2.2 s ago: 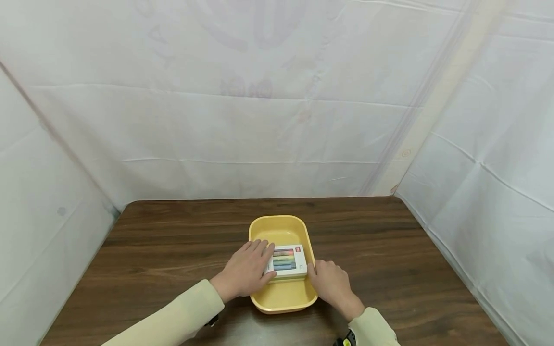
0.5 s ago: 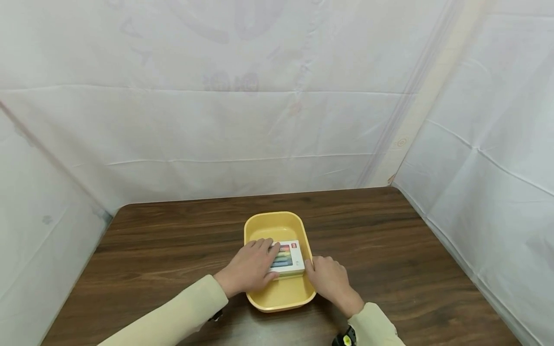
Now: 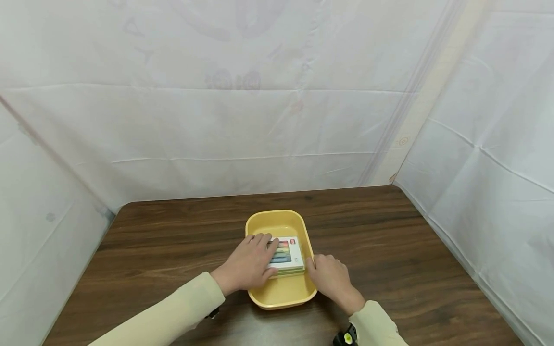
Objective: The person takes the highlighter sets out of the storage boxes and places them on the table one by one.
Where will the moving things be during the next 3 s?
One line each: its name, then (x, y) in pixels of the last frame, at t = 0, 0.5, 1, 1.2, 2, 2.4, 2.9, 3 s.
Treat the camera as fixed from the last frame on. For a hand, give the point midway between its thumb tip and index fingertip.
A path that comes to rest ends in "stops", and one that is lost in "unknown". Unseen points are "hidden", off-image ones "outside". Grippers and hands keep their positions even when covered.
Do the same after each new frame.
white highlighter set box: (279, 254) (274, 253) (270, 251) (269, 250) (259, 248) (253, 247) (246, 248) (245, 248)
left hand: (272, 256) (269, 255) (264, 253) (263, 252) (253, 250) (246, 250) (239, 251) (237, 250)

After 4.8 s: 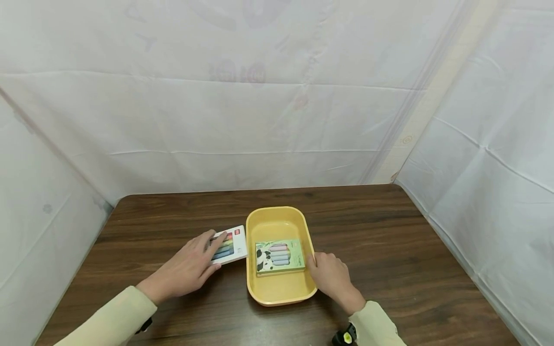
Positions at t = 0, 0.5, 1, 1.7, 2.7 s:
left hand: (216, 249) (216, 253) (221, 259) (226, 262) unknown

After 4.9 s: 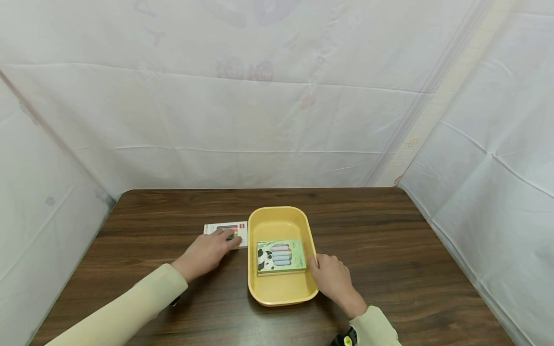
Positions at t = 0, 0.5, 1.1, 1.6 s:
left hand: (225, 244) (225, 243) (229, 241) (237, 238)

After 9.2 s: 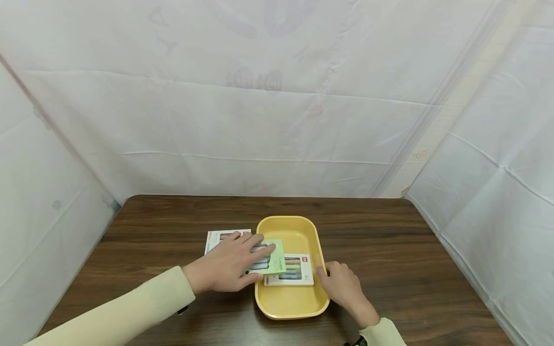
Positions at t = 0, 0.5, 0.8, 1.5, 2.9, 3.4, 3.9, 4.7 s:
green panda highlighter set box: (260, 258) (254, 259) (253, 259) (247, 263) (233, 265) (229, 263) (227, 271) (227, 273)
left hand: (263, 262) (259, 263) (256, 264) (248, 267) (235, 267) (231, 265) (230, 274) (230, 277)

